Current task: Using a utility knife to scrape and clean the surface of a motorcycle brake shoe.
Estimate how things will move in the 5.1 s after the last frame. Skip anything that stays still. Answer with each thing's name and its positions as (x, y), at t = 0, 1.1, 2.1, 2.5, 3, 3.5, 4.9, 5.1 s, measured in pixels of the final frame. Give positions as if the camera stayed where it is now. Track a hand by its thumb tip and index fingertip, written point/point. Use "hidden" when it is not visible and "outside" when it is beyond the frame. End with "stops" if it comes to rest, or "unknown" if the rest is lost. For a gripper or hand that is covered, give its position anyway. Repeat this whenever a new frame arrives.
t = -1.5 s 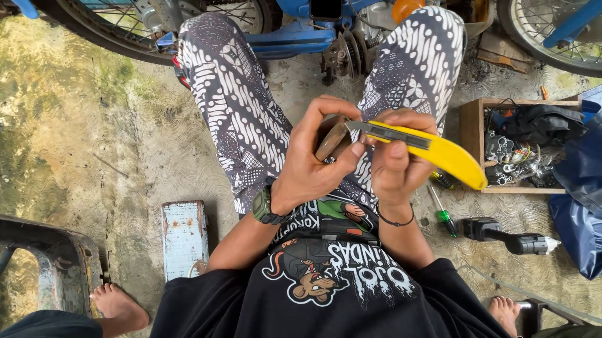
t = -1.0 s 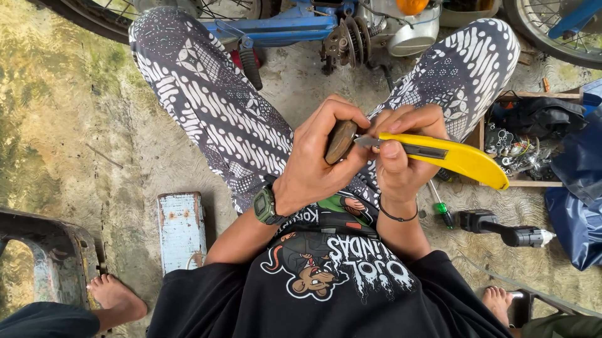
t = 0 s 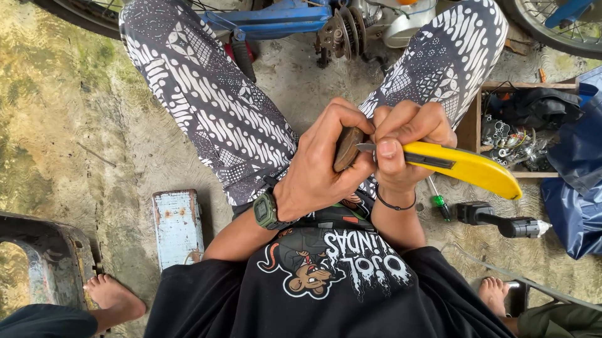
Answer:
yellow utility knife: (448, 162) (453, 169) (450, 178) (451, 179) (448, 181) (449, 175) stops
right hand: (379, 134)/(402, 138) (384, 136)/(407, 144) (374, 145)/(401, 154) (371, 147)/(399, 154) (369, 150)/(397, 156) (378, 138)/(400, 147) (378, 139)/(399, 150) (379, 138)/(399, 152)

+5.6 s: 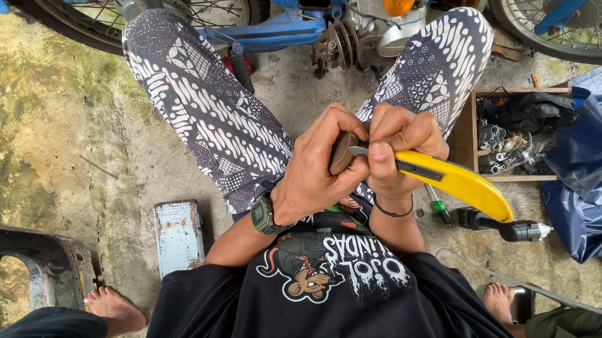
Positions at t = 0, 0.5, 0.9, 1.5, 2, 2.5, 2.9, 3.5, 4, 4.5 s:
yellow utility knife: (440, 175) (442, 176) (438, 181) (437, 181) (438, 175) (432, 181) (431, 176) (429, 172) (427, 177) (427, 179)
right hand: (370, 137)/(391, 149) (373, 139)/(393, 152) (371, 146)/(392, 157) (366, 146)/(387, 157) (369, 139)/(390, 150) (362, 148)/(382, 156) (367, 141)/(387, 149) (366, 136)/(385, 142) (363, 145)/(382, 151) (363, 145)/(383, 154)

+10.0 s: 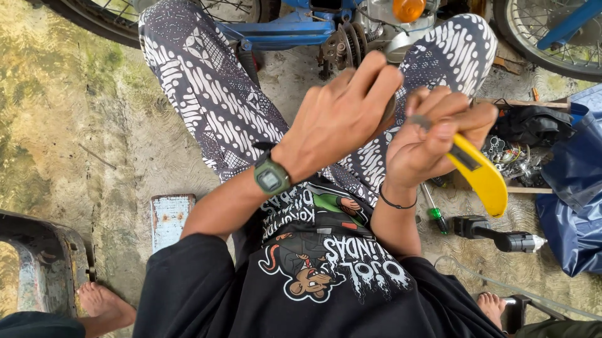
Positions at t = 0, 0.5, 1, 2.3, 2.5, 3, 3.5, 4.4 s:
yellow utility knife: (466, 158) (457, 121) (449, 163) (419, 191) (421, 187) (420, 186) (419, 191) (412, 187)
brown motorcycle brake shoe: (386, 113) (393, 80) (363, 115) (353, 141) (353, 142) (351, 142) stops
left hand: (387, 85)/(383, 80) (402, 80)/(392, 51) (376, 129)/(377, 92) (367, 157)/(360, 129) (366, 144)/(362, 133) (364, 144)/(359, 131) (365, 145)/(360, 131) (362, 141)/(356, 128)
right hand: (445, 122)/(452, 123) (443, 85)/(452, 82) (416, 134)/(433, 125) (379, 157)/(402, 160) (381, 146)/(398, 153) (377, 146)/(394, 152) (372, 152)/(392, 158) (371, 150)/(386, 156)

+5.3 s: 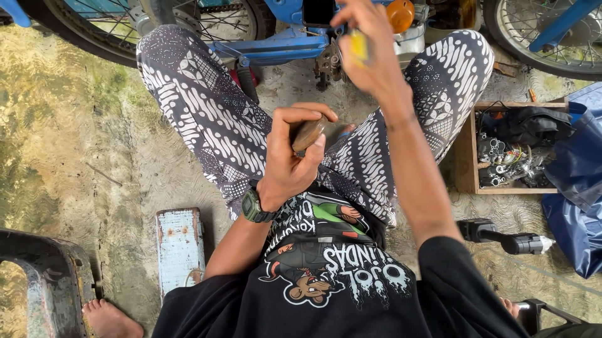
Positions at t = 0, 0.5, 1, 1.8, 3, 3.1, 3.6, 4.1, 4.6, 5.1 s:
yellow utility knife: (358, 47) (316, 26) (418, 127) (399, 189) (463, 182) (462, 188) (462, 187) (478, 184) (450, 194) (419, 195)
brown motorcycle brake shoe: (308, 134) (296, 129) (320, 131) (335, 151) (412, 138) (419, 137) (409, 136) (432, 134) (393, 149) (359, 154)
left hand: (323, 138)/(313, 118) (311, 131)/(301, 111) (326, 129)/(338, 107) (350, 148)/(361, 128) (427, 148)/(448, 116) (429, 152)/(455, 115) (428, 149)/(449, 117) (445, 143)/(468, 114) (409, 162)/(425, 128) (371, 156)/(386, 133)
right hand: (349, 42)/(336, 26) (328, 31)/(317, 7) (401, 86)/(392, 92) (354, 156)/(368, 156) (454, 143)/(467, 150) (455, 155)/(462, 155) (447, 144)/(461, 152) (476, 147)/(482, 150) (424, 162)/(445, 164) (375, 162)/(390, 167)

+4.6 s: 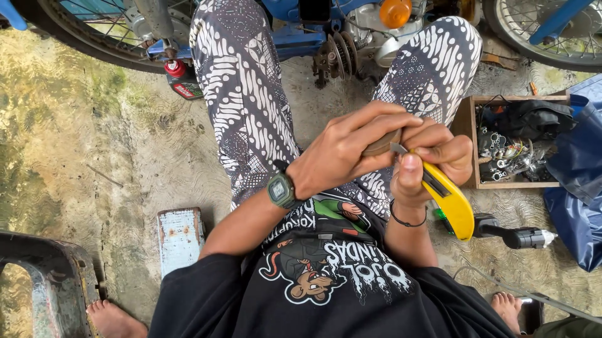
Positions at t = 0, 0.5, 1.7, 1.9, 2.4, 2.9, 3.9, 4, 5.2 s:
yellow utility knife: (439, 187) (409, 189) (410, 186) (415, 187) (443, 180) (450, 176) (431, 171) (422, 175) (408, 182)
brown motorcycle brake shoe: (382, 143) (349, 149) (346, 151) (352, 147) (398, 129) (402, 125) (371, 125) (364, 129) (338, 141)
left hand: (398, 156)/(413, 121) (361, 150)/(375, 127) (358, 145)/(371, 126) (369, 142)/(380, 120) (411, 145)/(431, 107) (420, 137)/(435, 102) (392, 137)/(404, 99) (390, 142)/(395, 103) (353, 133)/(367, 117)
right hand: (412, 155)/(434, 157) (365, 157)/(380, 162) (370, 151)/(383, 156) (375, 152)/(389, 156) (423, 147)/(442, 149) (434, 143)/(454, 142) (400, 134)/(424, 137) (388, 137)/(411, 140) (359, 144)/(375, 151)

